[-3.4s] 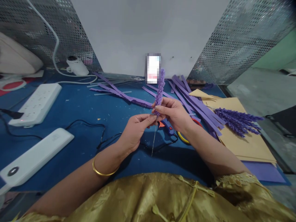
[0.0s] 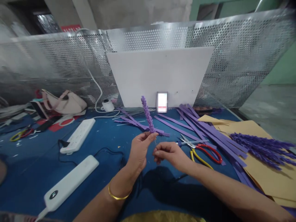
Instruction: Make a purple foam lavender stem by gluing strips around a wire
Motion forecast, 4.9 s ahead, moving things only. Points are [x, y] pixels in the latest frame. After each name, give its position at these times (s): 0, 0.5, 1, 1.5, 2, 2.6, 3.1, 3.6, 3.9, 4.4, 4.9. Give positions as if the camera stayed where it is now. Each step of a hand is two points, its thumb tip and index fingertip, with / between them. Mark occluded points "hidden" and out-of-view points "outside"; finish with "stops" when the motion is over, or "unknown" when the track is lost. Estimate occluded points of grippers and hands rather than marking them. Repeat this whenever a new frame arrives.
purple foam lavender stem on wire: [149, 120] [150, 121] [148, 118] [149, 118] [147, 120] [148, 122] [162, 132] [156, 135] [160, 135] [166, 137] [165, 140]
left hand: [158, 134]/[155, 136] [157, 135]/[158, 137] [158, 133]/[156, 135] [151, 129]/[157, 132] [156, 134]/[158, 138] [160, 135]/[157, 138] [170, 144]/[170, 145] [169, 152]/[167, 152] [169, 151]/[167, 151] [171, 154]/[169, 151] [172, 155]/[169, 152]
right hand: [153, 153]/[155, 156] [154, 154]/[154, 154] [156, 152]/[156, 153] [156, 152]/[157, 152] [155, 155]/[156, 156] [156, 155]/[158, 157] [166, 161]/[165, 161] [164, 165]/[165, 169] [165, 164]/[166, 166] [166, 164]/[168, 169] [166, 163]/[169, 170]

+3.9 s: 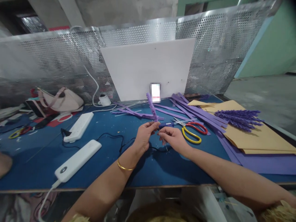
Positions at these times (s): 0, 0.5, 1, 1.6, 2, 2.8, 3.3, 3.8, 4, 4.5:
purple foam lavender stem on wire: [153, 111] [157, 112] [157, 115] [155, 119] [156, 121] [159, 126] [159, 130] [161, 136] stops
right hand: [158, 134]/[159, 136] [159, 132]/[161, 137] [159, 132]/[162, 138] [158, 133]/[161, 139] [157, 135]/[161, 142] [158, 131]/[161, 139] [157, 134]/[159, 140] [157, 134]/[157, 141] [158, 132]/[158, 140] [157, 135]/[157, 142]

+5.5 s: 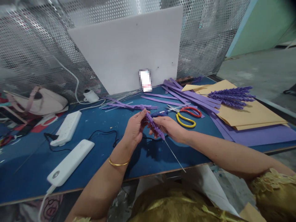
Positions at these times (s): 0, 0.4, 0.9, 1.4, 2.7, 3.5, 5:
purple foam lavender stem on wire: [155, 127] [154, 125] [153, 123] [153, 120] [149, 116] [153, 106] hidden
left hand: [149, 109]/[150, 114] [152, 111]/[151, 116] [153, 112]/[152, 116] [154, 112]/[153, 116] [153, 113]/[151, 116] [153, 111]/[156, 118] [147, 113]/[144, 120]
right hand: [151, 118]/[150, 127] [150, 120]/[151, 127] [151, 120]/[153, 125] [151, 120]/[154, 125] [151, 120]/[153, 125] [153, 116]/[159, 122] unknown

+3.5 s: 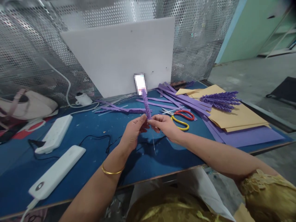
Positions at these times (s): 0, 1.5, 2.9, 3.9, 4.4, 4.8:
purple foam lavender stem on wire: [148, 110] hidden [200, 91] stops
fringed purple foam strip: [122, 110] [122, 110] [118, 112] [111, 105] [125, 114] [137, 118]
left hand: [148, 115]/[151, 122] [141, 117]/[139, 124] [101, 109]/[102, 115] [106, 106]/[104, 108] [130, 110]/[132, 112] [142, 115]/[142, 119]

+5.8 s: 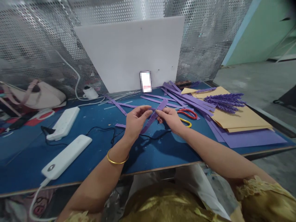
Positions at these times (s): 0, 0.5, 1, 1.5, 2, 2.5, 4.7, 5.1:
fringed purple foam strip: [142, 131] [145, 132] [143, 130] [157, 110] [156, 152] [151, 155] [140, 141] [140, 141]
blue hot glue gun: [161, 118] [161, 118] [161, 118] [161, 118] [161, 118] [161, 116] [160, 110] [159, 110]
left hand: [151, 110]/[150, 111] [147, 110]/[147, 116] [146, 106]/[144, 107] [154, 118]/[153, 119] [153, 112]/[153, 115] [152, 113]/[150, 114] [144, 108]/[142, 105] [144, 108]/[142, 105]
right hand: [154, 109]/[158, 118] [151, 113]/[157, 123] [156, 108]/[159, 118] [197, 80]/[195, 91] [152, 115]/[160, 121] [160, 114]/[169, 117] [154, 115]/[158, 120] unknown

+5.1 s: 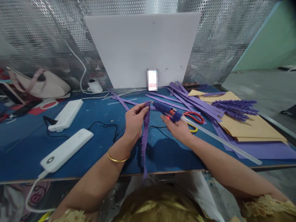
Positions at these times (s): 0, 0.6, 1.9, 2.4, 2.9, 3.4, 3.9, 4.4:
blue hot glue gun: [166, 110] [166, 111] [165, 111] [164, 112] [163, 114] [162, 114] stops
left hand: [150, 107]/[149, 103] [150, 107]/[149, 103] [148, 106]/[147, 102] [147, 105]/[147, 101] [146, 105]/[145, 101] stops

